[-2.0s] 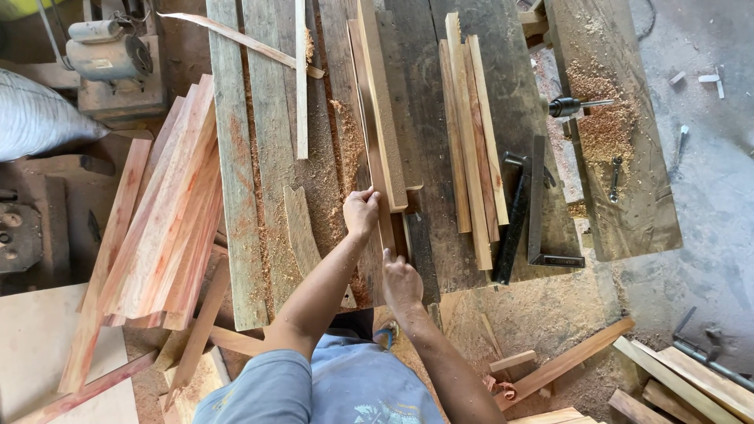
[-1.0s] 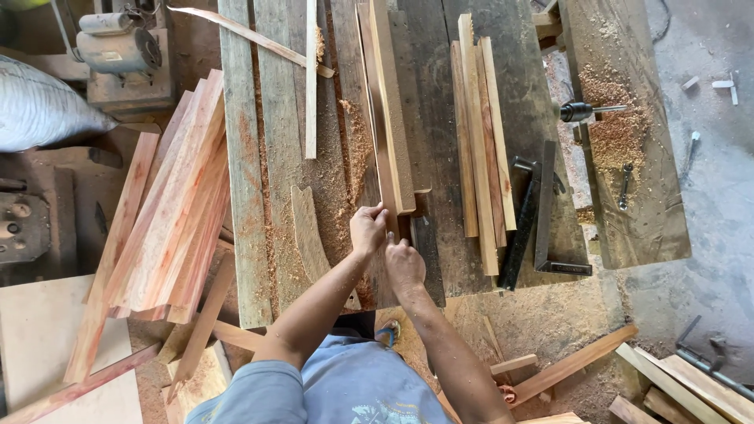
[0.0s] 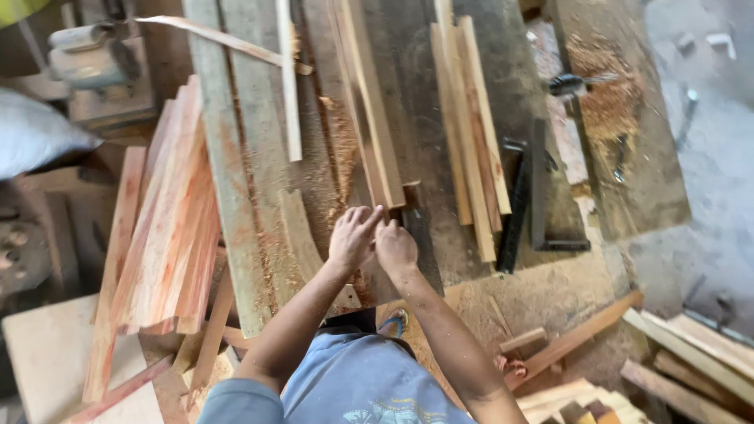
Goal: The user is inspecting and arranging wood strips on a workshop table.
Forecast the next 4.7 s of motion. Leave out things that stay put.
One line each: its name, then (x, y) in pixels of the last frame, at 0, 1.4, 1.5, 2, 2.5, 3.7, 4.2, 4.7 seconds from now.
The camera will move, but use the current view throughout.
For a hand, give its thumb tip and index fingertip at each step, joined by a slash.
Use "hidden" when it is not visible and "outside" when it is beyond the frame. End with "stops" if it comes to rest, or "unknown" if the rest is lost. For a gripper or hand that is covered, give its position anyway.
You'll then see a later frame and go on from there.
long wood strip: (360, 104) (354, 105) (354, 102) (351, 107) (351, 105) (342, 67) (343, 70) (348, 59)
curved wooden push stick: (302, 244) (305, 248) (304, 247) (399, 297) (401, 259) (387, 224) (371, 212) (368, 192)
left hand: (373, 242)/(380, 207) (383, 226)/(376, 188) (384, 226)/(376, 187) (378, 218)/(373, 182) (375, 215)/(372, 178) (297, 63)/(318, 48) (315, 57)/(345, 57) (324, 54)/(344, 48)
right hand: (380, 237)/(386, 223) (332, 326)/(330, 284) (333, 316)/(330, 287) (425, 347)/(425, 323) (409, 308)/(417, 278) (391, 280)/(396, 248) (381, 274)/(380, 247) (370, 257)/(374, 222)

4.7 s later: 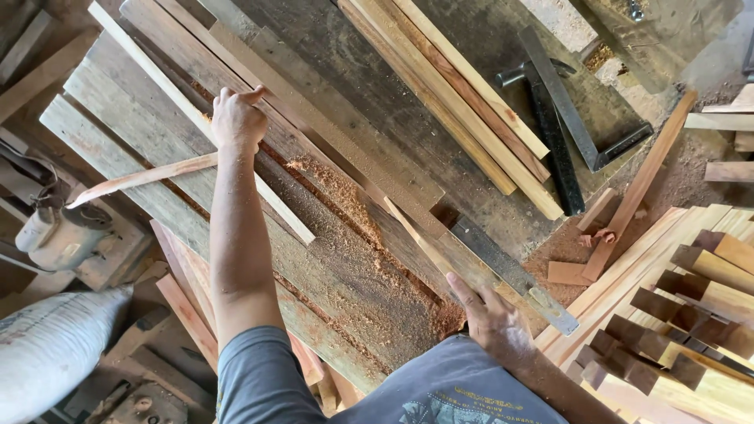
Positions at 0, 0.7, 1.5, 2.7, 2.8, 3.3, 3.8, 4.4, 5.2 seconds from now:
long wood strip: (292, 113) (278, 110) (272, 107) (251, 96) (249, 93) (240, 75) (212, 55) (197, 41) (180, 35)
curved wooden push stick: (434, 256) (425, 251) (418, 245) (410, 237) (409, 237) (385, 211) (349, 177) (332, 163) (408, 300)
thin pale wood offcut: hidden hidden hidden (228, 100) (231, 102) (241, 109) (249, 125) stops
left hand: (250, 110)/(263, 86) (277, 109)/(262, 93) (271, 104)/(248, 84) (245, 98)/(243, 74) (245, 103)/(243, 76) (277, 96)/(271, 107) (279, 102)/(278, 115) (272, 94)/(273, 108) (236, 74)/(240, 90)
right hand: (468, 302)/(454, 274) (462, 298)/(447, 271) (453, 290)/(440, 267) (441, 284)/(430, 258) (442, 280)/(430, 257) (418, 253)/(400, 227) (382, 218)/(358, 191) (367, 199)/(336, 172) (447, 338)/(432, 321)

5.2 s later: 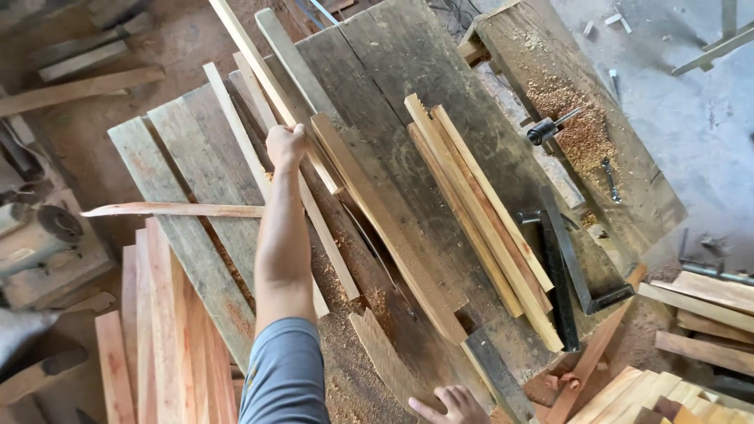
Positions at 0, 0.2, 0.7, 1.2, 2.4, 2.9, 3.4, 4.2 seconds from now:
long wood strip: (271, 85) (268, 110) (370, 196) (540, 293) (493, 367) (479, 349) (478, 359) (476, 354)
curved wooden push stick: (394, 370) (393, 366) (423, 404) stops
left hand: (302, 125)/(299, 138) (288, 146)/(296, 155) (379, 293)/(370, 281) (557, 399)/(541, 386) (464, 335)/(448, 315) (458, 317)/(441, 299) (451, 317)/(435, 300) (439, 302)/(425, 284)
right hand: (422, 422)/(412, 400) (426, 413)/(410, 395) (498, 368)/(502, 340) outside/(573, 413) outside outside stops

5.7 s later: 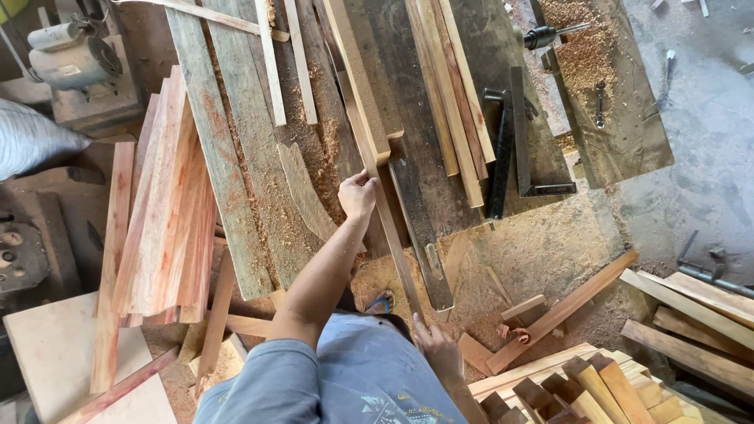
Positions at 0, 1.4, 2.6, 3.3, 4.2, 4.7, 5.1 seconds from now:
long wood strip: (379, 198) (371, 166) (370, 148) (363, 158) (358, 164) (365, 165) (380, 179)
left hand: (375, 178)/(367, 169) (374, 173)/(369, 166) (381, 179)/(374, 174) (380, 207)/(376, 203) (371, 211)/(370, 203) (380, 216)/(377, 208) (397, 237)/(387, 216)
right hand: (415, 337)/(416, 314) (413, 298)/(408, 279) (408, 276)/(406, 258) (394, 269)/(394, 246) (384, 270)/(388, 248) (390, 273)/(394, 256) (409, 305)/(412, 287)

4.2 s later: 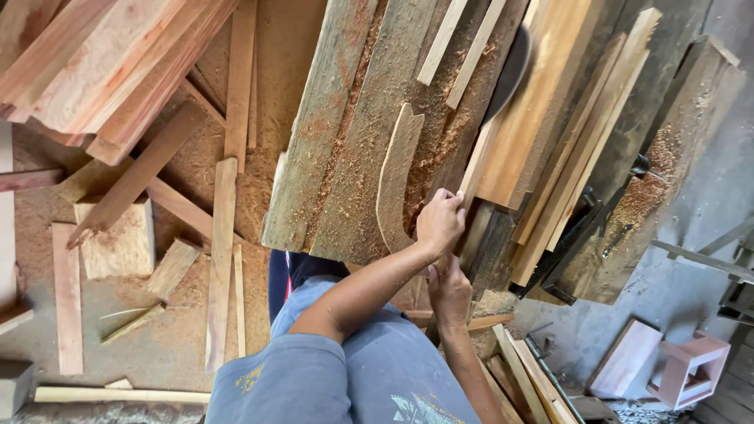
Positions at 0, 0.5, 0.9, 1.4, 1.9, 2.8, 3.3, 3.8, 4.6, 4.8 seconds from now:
long wood strip: (481, 151) (488, 159) (493, 185) (469, 245) (452, 289) (454, 295) (460, 287) (459, 295) (467, 292) (472, 303)
left hand: (463, 209)/(464, 198) (469, 220)/(467, 207) (470, 249)/(471, 221) (459, 300)/(450, 298) (442, 329)/(436, 317) (446, 319)/(442, 307) (442, 313)/(447, 290) (441, 307)/(446, 288) (451, 292)/(453, 280) (458, 291)/(459, 281)
right hand: (432, 266)/(450, 249) (438, 273)/(451, 259) (435, 307)/(446, 294) (411, 359)/(424, 345) (408, 406)/(426, 396) (415, 407)/(430, 399) (423, 409)/(419, 383) (423, 420)/(423, 387) (439, 421)/(451, 423) (444, 423)/outside

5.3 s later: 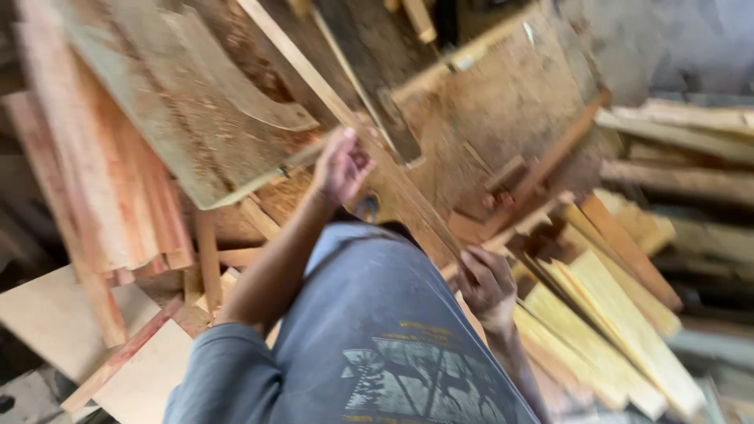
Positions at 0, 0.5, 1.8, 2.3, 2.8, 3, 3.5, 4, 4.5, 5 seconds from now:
long wood strip: (351, 124) (247, 90) (123, 28) (197, 1) (367, 137) (359, 135) (342, 119) (328, 98) (295, 49) (274, 6)
left hand: (346, 131)/(360, 127) (253, 103)/(285, 99) (203, 108)/(159, 80) (295, 98)/(262, 84) (343, 92)/(323, 69) (333, 84)/(317, 64) (319, 67)/(304, 52) (304, 50)/(295, 42) (307, 62)/(295, 51) (315, 82)/(309, 76)
right hand: (457, 262)/(464, 255) (345, 214)/(344, 202) (470, 52)/(479, 37) (340, 196)/(341, 149) (422, 257)/(434, 232) (412, 260)/(427, 225) (422, 263)/(416, 235) (402, 239)/(394, 217) (380, 191)/(370, 176) (359, 159)/(351, 141)

